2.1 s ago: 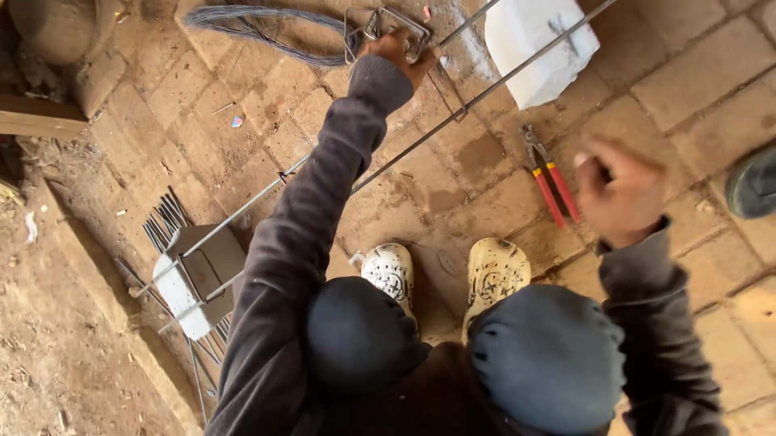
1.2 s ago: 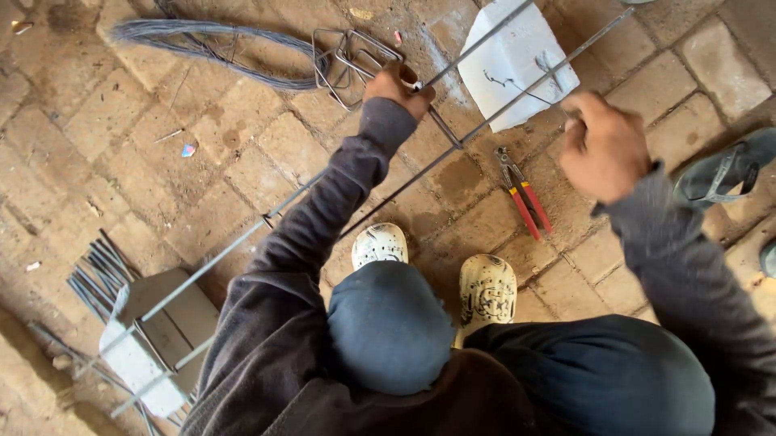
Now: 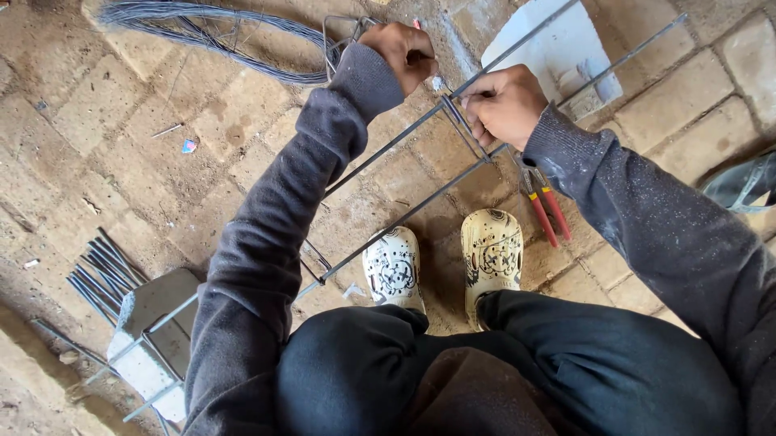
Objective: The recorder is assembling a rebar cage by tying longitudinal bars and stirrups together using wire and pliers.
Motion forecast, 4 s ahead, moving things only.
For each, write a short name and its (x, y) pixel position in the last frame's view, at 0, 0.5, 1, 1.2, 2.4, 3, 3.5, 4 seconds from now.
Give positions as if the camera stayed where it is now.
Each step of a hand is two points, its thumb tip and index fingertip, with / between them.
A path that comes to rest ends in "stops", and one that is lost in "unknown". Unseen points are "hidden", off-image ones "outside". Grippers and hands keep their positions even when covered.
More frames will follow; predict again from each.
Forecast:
short piece of tie wire: (446, 90) (443, 88) (444, 99) (453, 101) (466, 97) (458, 104) (461, 96) (452, 107)
left hand: (433, 66)/(431, 63) (419, 76)/(423, 79) (427, 108)/(439, 99) (445, 130)/(454, 111) (470, 139)/(466, 114) (452, 123)/(447, 124) (437, 83)/(449, 91) (433, 85)/(442, 99)
right hand: (468, 102)/(460, 104) (459, 108)/(459, 105) (459, 105)/(458, 102) (467, 105)/(461, 101) (451, 68)/(449, 72) (450, 77)/(443, 77) (450, 85)/(466, 68) (463, 95)/(474, 96)

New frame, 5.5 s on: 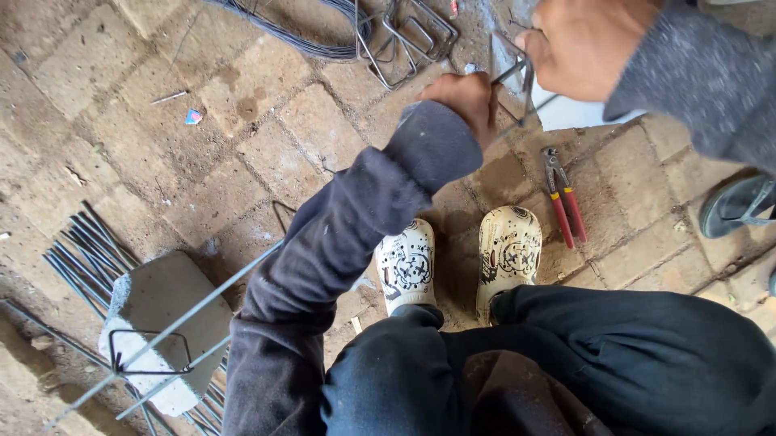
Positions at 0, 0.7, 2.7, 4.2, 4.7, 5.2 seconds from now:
rebar cage frame with square stirrups: (309, 236) (337, 238) (331, 240) (335, 235) (329, 236) (320, 253)
red-handled pliers: (561, 195) (552, 179) (683, 102) hidden (649, 158) (581, 174)
short piece of tie wire: hidden (568, 90) (568, 100) (578, 99) (573, 93) (542, 112)
left hand: (491, 107)/(479, 115) (533, 127)/(539, 87) (534, 125)/(535, 115) (538, 126)/(544, 108) (555, 84)/(544, 111) (531, 80)/(526, 100)
right hand: (533, 49)/(561, 47) (549, 225)/(572, 206) outside unknown

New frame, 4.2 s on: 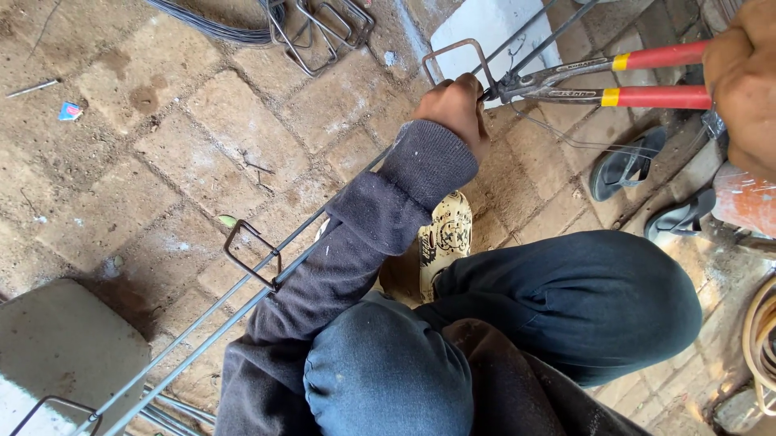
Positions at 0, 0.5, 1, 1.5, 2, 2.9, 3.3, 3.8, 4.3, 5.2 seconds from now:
rebar cage frame with square stirrups: (267, 254) (262, 257) (252, 278) (250, 268) (251, 270) (250, 276) (252, 282) (273, 231) (270, 246) (293, 175)
red-handled pliers: hidden (563, 142) (509, 163) (536, 164) (545, 179) (546, 165) (531, 210) (505, 218) (491, 251) hidden
short piece of tie wire: (500, 92) (489, 90) (464, 109) (476, 109) (487, 122) (470, 125) hidden hidden hidden hidden
left hand: (468, 119)/(470, 102) (482, 76)/(472, 104) (456, 74)/(452, 96) (465, 83)/(462, 103) (468, 92)/(462, 110) (457, 100)/(453, 117) (449, 83)/(439, 102) (383, 41)/(383, 68) (383, 100)/(358, 89) (281, 287)/(271, 299)

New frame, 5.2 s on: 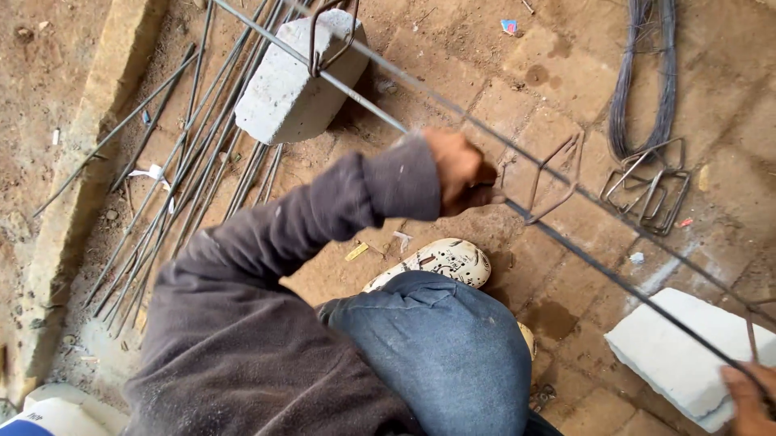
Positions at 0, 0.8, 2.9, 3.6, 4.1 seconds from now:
rebar cage frame with square stirrups: (552, 182) (507, 208) (457, 228) stops
pair of straight rebar rods: (206, 139) (206, 139) (206, 139) (206, 139) (220, 150)
left hand: (493, 202)/(464, 195) (465, 218)/(440, 211) (253, 147)/(229, 137) (275, 131)/(255, 132) (278, 127)/(264, 127)
right hand: (694, 381)/(703, 378) (747, 386)/(763, 376) (721, 282)/(729, 268) (593, 271)/(607, 237) (587, 258)/(602, 226)

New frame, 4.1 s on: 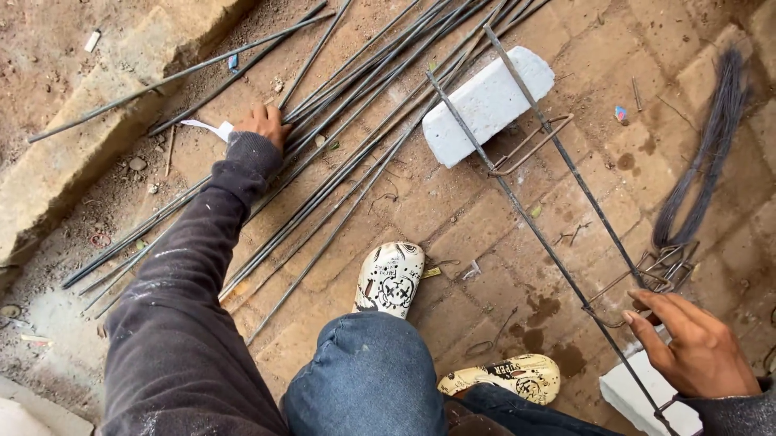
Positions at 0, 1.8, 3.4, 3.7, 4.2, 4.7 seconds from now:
rebar cage frame with square stirrups: (609, 279) (618, 300) (633, 282) (632, 283) (610, 239) (610, 239)
pair of straight rebar rods: (267, 133) (203, 42) hidden (423, 63) (504, 114) (516, 125)
left hand: (290, 122)/(268, 116) (71, 12)/(81, 25) unknown
right hand: (630, 317)/(638, 293) (637, 346)/(651, 326) (641, 374)/(652, 356) (632, 373)/(642, 355) (627, 326)/(634, 311) (503, 194)/(510, 189)

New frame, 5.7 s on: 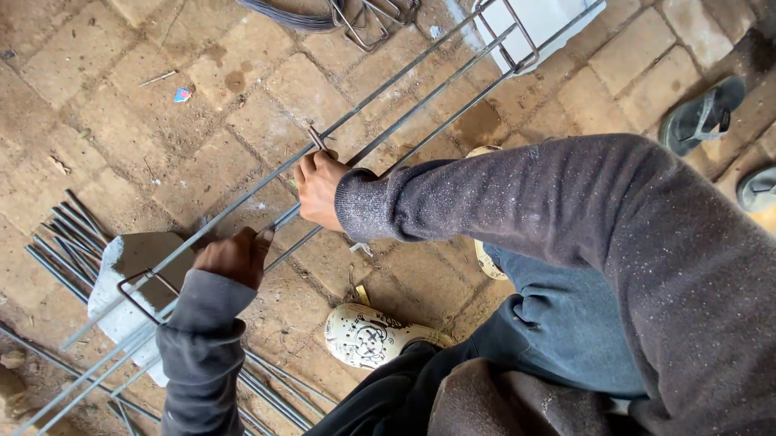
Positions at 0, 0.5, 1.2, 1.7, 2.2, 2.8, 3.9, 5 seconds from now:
pair of straight rebar rods: (273, 228) (314, 198) (354, 160) (339, 165) (347, 172) (338, 168) (330, 183) (321, 188)
left hand: (269, 235)/(253, 250) (309, 214)/(311, 197) (281, 193)/(280, 167) (290, 211)/(278, 230) (321, 193)/(319, 189) (285, 189)/(285, 189) (322, 210)/(328, 213) (306, 268)/(292, 261)
right hand: (324, 205)/(330, 182) (303, 274)/(295, 241) (482, 211)/(481, 193) (473, 121)/(455, 85) (454, 99)/(441, 69) (449, 111)/(437, 88) (480, 113)/(460, 107) (465, 180)/(465, 177)

